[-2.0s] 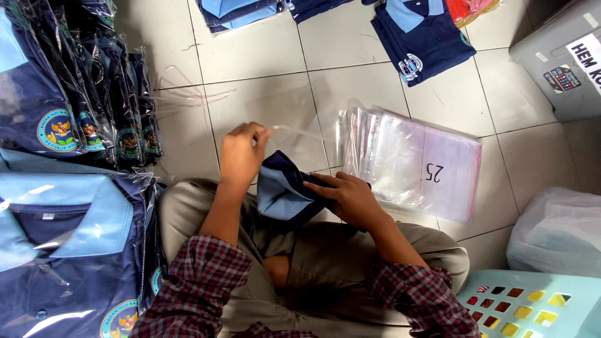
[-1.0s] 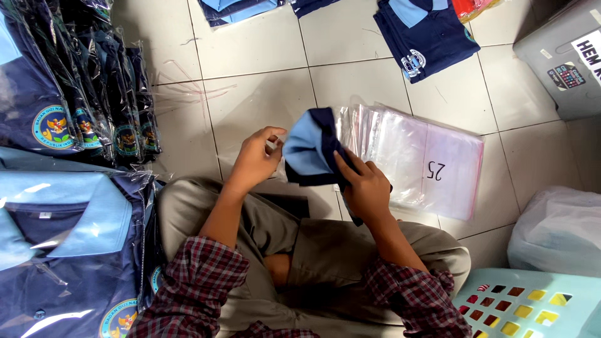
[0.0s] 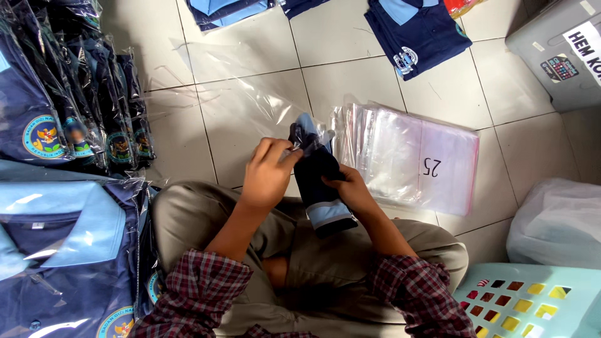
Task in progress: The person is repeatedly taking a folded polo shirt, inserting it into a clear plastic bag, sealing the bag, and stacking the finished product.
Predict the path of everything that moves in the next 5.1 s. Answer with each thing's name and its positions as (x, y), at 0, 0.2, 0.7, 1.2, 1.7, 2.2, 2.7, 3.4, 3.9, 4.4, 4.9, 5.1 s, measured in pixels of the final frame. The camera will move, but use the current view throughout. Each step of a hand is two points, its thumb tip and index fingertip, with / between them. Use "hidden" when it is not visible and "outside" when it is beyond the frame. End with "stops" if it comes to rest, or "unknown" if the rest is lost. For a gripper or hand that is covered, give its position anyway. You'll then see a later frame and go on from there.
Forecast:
folded navy polo shirt with light blue collar: (318, 175) (314, 173) (307, 179) (318, 172) (323, 169) (332, 163) (348, 155) (348, 155) (346, 151) (350, 152) (357, 150) (359, 151)
clear plastic bag: (258, 99) (249, 98) (254, 96) (300, 97) (328, 105) (334, 107) (352, 114) (349, 122) (353, 124) (357, 136) (359, 140) (355, 144)
left hand: (297, 152)/(300, 155) (321, 161)/(326, 166) (328, 175)/(329, 178) (326, 182)/(328, 178) (320, 190)/(310, 169) (326, 203)/(324, 192) (342, 247)/(335, 206) (349, 210)/(344, 181) (353, 217)/(347, 190) (357, 233)/(360, 231) (336, 231)/(342, 221) (344, 247)/(350, 235)
right hand: (324, 181)/(319, 170) (318, 181)/(316, 173) (311, 185)/(308, 181) (317, 184)/(316, 184) (324, 181)/(326, 182) (329, 175)/(329, 168) (344, 170)/(350, 162) (341, 168)/(346, 164) (356, 183)/(358, 178) (364, 185)/(365, 177) (352, 163)/(353, 153) (351, 161)/(351, 150)

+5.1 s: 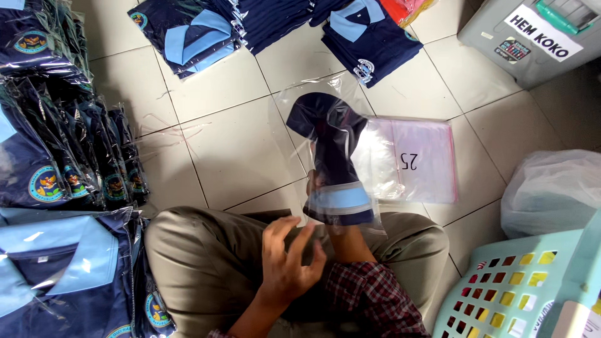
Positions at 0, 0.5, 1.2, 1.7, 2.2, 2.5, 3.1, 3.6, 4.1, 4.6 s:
folded navy polo shirt with light blue collar: (333, 156) (325, 157) (287, 162) (289, 159) (281, 163) (287, 167) (283, 168) (286, 168) (287, 165) (279, 165)
clear plastic bag: (329, 150) (330, 160) (290, 163) (289, 160) (286, 165) (290, 169) (286, 169) (287, 168) (289, 167) (282, 167)
left hand: (315, 238)/(316, 225) (307, 247)/(312, 244) (253, 143)/(240, 152) (268, 153)/(247, 149) (247, 146)/(231, 150) (239, 144)/(239, 144) (237, 145)/(237, 146) stops
right hand: (327, 166)/(327, 157) (323, 162)/(322, 161) (299, 186)/(299, 157) (298, 176)/(300, 144) (278, 186)/(276, 157) (275, 198)/(265, 182) (270, 197)/(261, 174) (284, 178)/(291, 151) (266, 191)/(256, 172) (254, 191)/(241, 174)

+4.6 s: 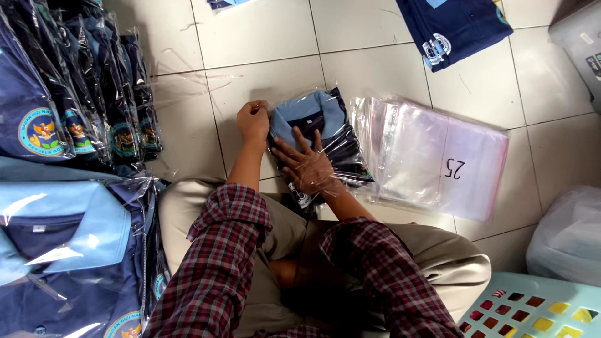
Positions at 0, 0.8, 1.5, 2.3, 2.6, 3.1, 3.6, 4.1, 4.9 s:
folded navy polo shirt with light blue collar: (317, 148) (325, 154) (351, 174) (330, 184) (320, 164) (317, 154) (324, 142) (329, 135) (330, 134)
clear plastic bag: (317, 148) (327, 157) (351, 172) (331, 178) (321, 157) (319, 148) (325, 136) (330, 131) (331, 129)
left hand: (263, 105)/(263, 105) (295, 158)/(305, 149) (310, 184)/(321, 163) (290, 145)/(292, 144) (289, 99)/(285, 99) (302, 73)/(293, 71) (372, 98)/(375, 95) (365, 98)/(366, 98) (363, 93)/(363, 96)
right hand: (281, 170)/(270, 148) (381, 187)/(382, 181) (410, 166)/(404, 151) (406, 164)/(402, 164) (400, 129)/(393, 131) (388, 109)/(384, 106) (371, 103)/(370, 98) (368, 108)/(364, 104) (367, 107)/(363, 103)

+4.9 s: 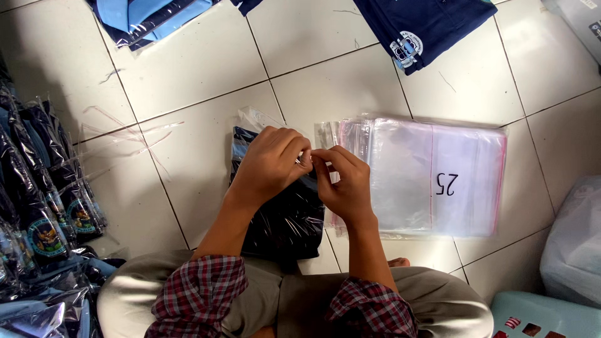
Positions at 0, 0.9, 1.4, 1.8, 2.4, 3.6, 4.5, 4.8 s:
thin adhesive backing strip: (306, 158) (151, 125) (90, 112) (29, 86) stops
right hand: (316, 158)/(310, 157) (349, 141)/(344, 139) (336, 145)/(339, 143) (337, 146)/(337, 144) (338, 143)/(338, 138) (343, 139)/(343, 138) (335, 175)/(336, 167) (332, 169)/(330, 164)

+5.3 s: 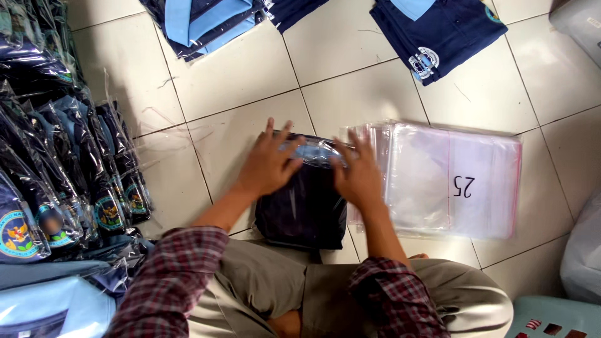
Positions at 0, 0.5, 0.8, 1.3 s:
folded navy polo shirt with light blue collar: (300, 192) (303, 194) (304, 194) (243, 128)
clear plastic bag: (300, 192) (303, 194) (304, 194) (243, 128)
left hand: (296, 158)/(294, 142) (309, 178)/(310, 149) (281, 149)/(263, 130) (187, 130)/(178, 118)
right hand: (333, 164)/(335, 149) (311, 175)/(316, 151) (339, 160)/(356, 143) (305, 137)/(300, 124)

